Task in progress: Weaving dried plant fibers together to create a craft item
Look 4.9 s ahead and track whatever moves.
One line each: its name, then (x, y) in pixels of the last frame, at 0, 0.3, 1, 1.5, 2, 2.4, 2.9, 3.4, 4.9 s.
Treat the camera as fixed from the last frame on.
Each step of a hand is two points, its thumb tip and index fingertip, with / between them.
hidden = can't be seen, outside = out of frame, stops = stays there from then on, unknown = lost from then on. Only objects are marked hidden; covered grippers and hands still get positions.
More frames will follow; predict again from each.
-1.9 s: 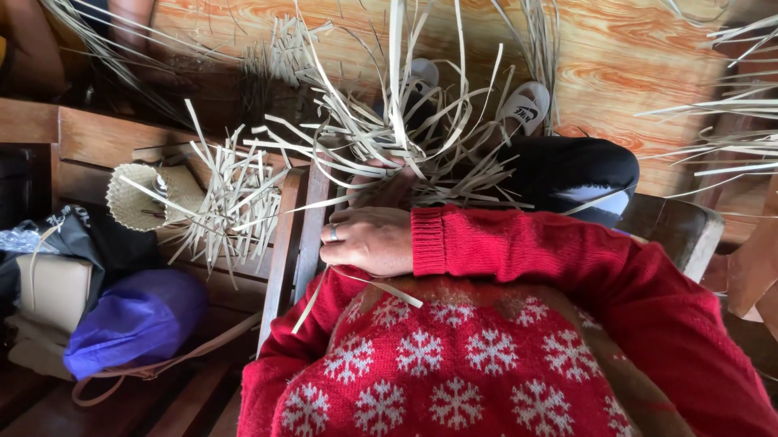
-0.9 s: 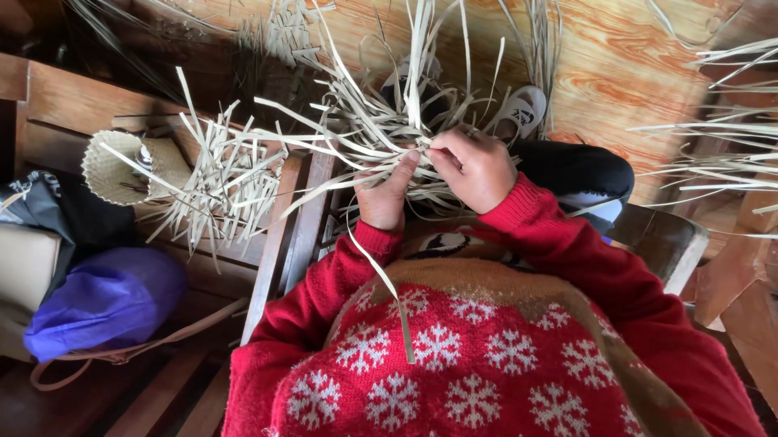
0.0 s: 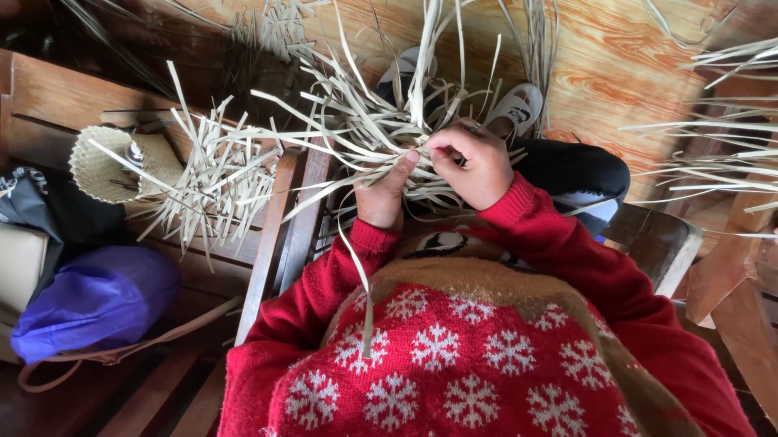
left hand: (417, 149)/(407, 143) (418, 150)/(409, 144) (423, 159)/(417, 152) (417, 156)/(412, 151) (437, 161)/(426, 148) (422, 163)/(415, 153) (431, 167)/(418, 151) (429, 155)/(405, 136) (447, 172)/(421, 131)
right hand: (435, 147)/(428, 147) (437, 144)/(431, 140) (459, 134)/(464, 130) (472, 83)/(466, 94) (432, 164)/(433, 163) (409, 125)/(420, 125) (395, 118)/(400, 121) (422, 157)/(431, 157) (431, 160)/(424, 149)

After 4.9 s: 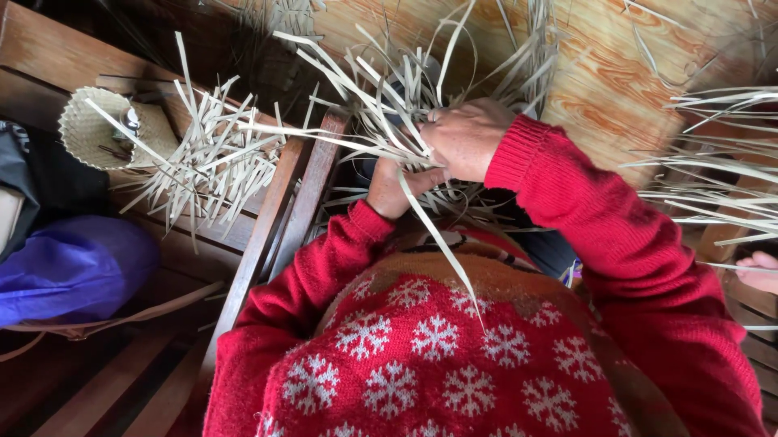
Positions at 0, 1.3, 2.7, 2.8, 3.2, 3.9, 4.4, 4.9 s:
left hand: (455, 170)/(433, 128) (432, 149)/(417, 130) (437, 156)/(417, 138) (434, 157)/(415, 139) (435, 147)/(414, 133) (433, 159)/(416, 128) (427, 162)/(417, 145) (394, 151)/(364, 149)
right hand: (440, 158)/(433, 147) (430, 146)/(425, 142) (436, 144)/(435, 148) (435, 145)/(433, 148) (423, 145)/(425, 147) (433, 142)/(433, 143) (427, 156)/(423, 121) (434, 156)/(430, 118)

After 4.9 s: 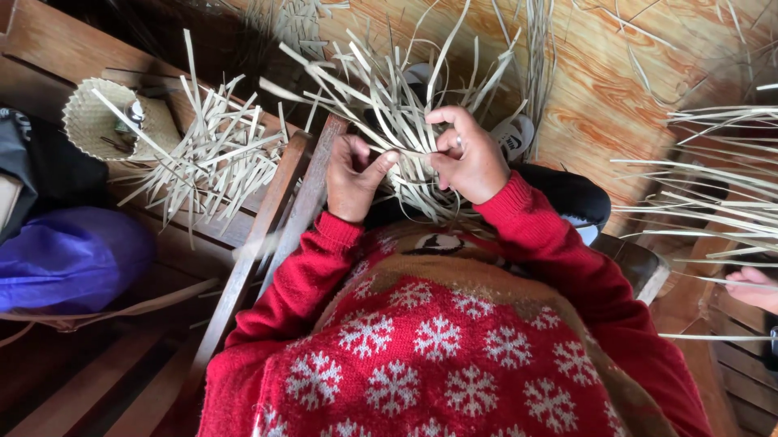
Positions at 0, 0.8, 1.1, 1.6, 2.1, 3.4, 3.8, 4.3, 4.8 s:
left hand: (394, 152)/(364, 150) (398, 158)/(390, 151) (368, 162)/(369, 167) (359, 157)/(361, 151) (401, 174)/(396, 166) (390, 184)/(396, 176) (377, 176)/(387, 176) (398, 182)/(399, 171) (394, 179)/(392, 176)
right hand: (433, 158)/(430, 120) (420, 170)/(419, 137) (424, 164)/(425, 130) (431, 161)/(430, 127) (429, 168)/(424, 133) (402, 181)/(401, 125) (411, 181)/(406, 131) (435, 162)/(436, 99) (458, 159)/(441, 159)

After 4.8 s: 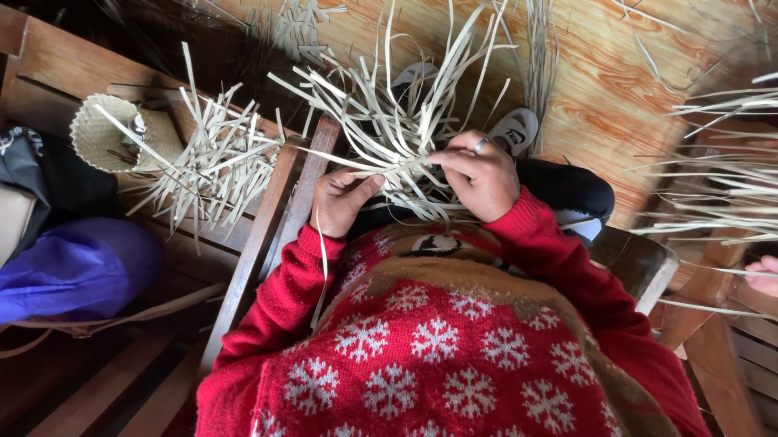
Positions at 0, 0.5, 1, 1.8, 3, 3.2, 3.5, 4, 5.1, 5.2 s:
unfinished weaving of pale dried fiber strips: (405, 143) (404, 145) (395, 147) (395, 143) (411, 130) (410, 127) (420, 131) (414, 128) (418, 122) (421, 116)
left hand: (386, 180)/(384, 178) (389, 180)/(384, 179) (392, 180)/(387, 179) (385, 180)/(379, 179) (382, 154)/(382, 141) (388, 150)/(391, 130) (396, 152)/(399, 135) (405, 148)/(401, 141) (419, 159)/(417, 158) (421, 162)/(422, 158)
right hand: (448, 157)/(430, 158) (443, 162)/(422, 166) (430, 170)/(405, 172) (428, 174)/(407, 166) (458, 155)/(450, 150) (520, 147)/(514, 145) (545, 140)/(539, 134) (447, 155)/(445, 149) (426, 151)/(421, 151) (408, 150)/(404, 149)

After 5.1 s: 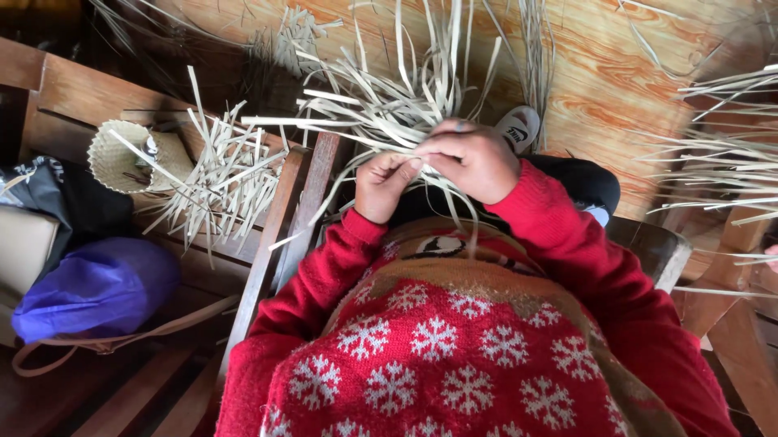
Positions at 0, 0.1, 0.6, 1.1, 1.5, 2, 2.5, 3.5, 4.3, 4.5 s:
unfinished weaving of pale dried fiber strips: (416, 126) (418, 121) (415, 130) (423, 137) (425, 135) (421, 137) (427, 139) (430, 142) (420, 140) (421, 132)
left hand: (420, 163)/(418, 162) (422, 165)/(422, 161) (417, 160)/(419, 154) (413, 160)/(416, 159) (419, 162)/(421, 164) (413, 165)/(416, 165) (412, 165)/(414, 162) (422, 170)/(424, 169) (425, 174)/(423, 176) (422, 178)/(421, 178)
right hand: (425, 154)/(420, 154) (408, 154)/(403, 154) (430, 178)/(430, 183) (464, 157)/(460, 151) (439, 169)/(439, 173) (439, 170)/(445, 159) (428, 183)/(430, 172) (441, 181)/(439, 183) (431, 159)/(422, 164) (402, 178)/(410, 169)

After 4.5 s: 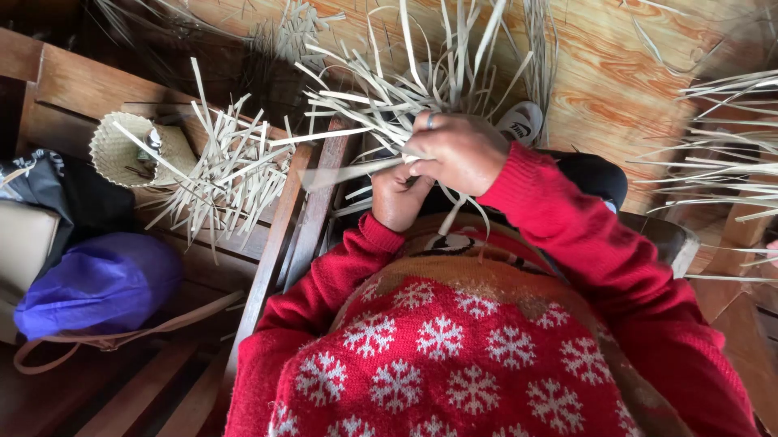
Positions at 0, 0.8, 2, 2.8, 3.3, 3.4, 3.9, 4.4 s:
left hand: (433, 171)/(432, 171) (430, 172)/(431, 175) (434, 161)/(431, 151) (427, 152)/(421, 146) (432, 160)/(426, 153) (433, 160)/(428, 151) (433, 163)/(430, 156) (428, 158)/(424, 156)
right hand: (414, 170)/(422, 161) (411, 161)/(413, 155) (433, 187)/(442, 171) (446, 163)/(444, 158) (443, 165)/(443, 165) (437, 167)/(436, 163) (438, 165)/(447, 163) (433, 144)/(436, 137)

